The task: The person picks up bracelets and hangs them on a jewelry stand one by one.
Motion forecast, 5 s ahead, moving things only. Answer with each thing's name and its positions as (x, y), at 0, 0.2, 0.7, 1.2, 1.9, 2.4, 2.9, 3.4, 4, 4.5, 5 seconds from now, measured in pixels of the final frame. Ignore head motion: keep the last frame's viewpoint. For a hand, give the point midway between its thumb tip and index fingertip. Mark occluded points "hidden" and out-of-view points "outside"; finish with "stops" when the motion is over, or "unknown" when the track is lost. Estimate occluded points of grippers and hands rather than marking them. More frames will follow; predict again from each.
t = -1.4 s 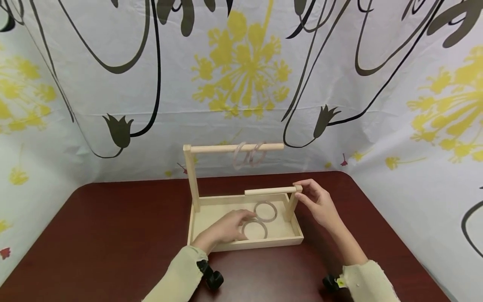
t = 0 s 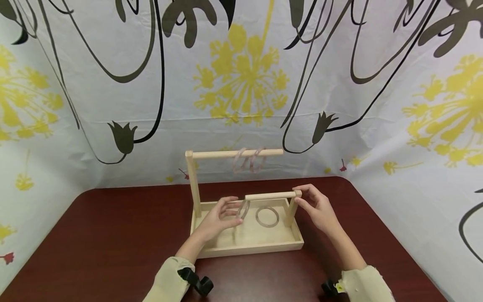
gray-pink bangle bracelet: (244, 210) (242, 208) (243, 201) (260, 199) (272, 202) (268, 203) (269, 197) stops
gray-pink bangle bracelet: (267, 216) (267, 216) (267, 216) (267, 216) (267, 216) (267, 216) (267, 216) (267, 216) (267, 216) (269, 217) (249, 210)
left hand: (244, 209) (243, 209) (244, 201) (261, 200) (273, 203) (270, 202) (264, 201) (261, 203) (272, 215) (272, 216) (252, 209)

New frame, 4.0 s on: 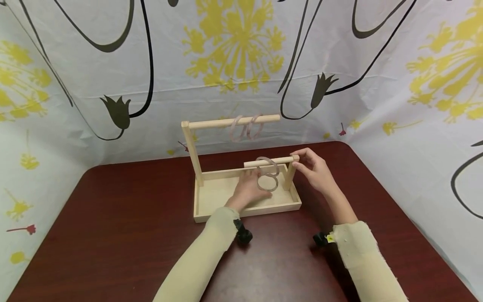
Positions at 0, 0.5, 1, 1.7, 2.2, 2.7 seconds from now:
gray-pink bangle bracelet: (267, 181) (267, 185) (247, 179) (234, 170) (248, 170) (253, 170)
left hand: (272, 185) (272, 186) (252, 179) (239, 168) (254, 169) (257, 170)

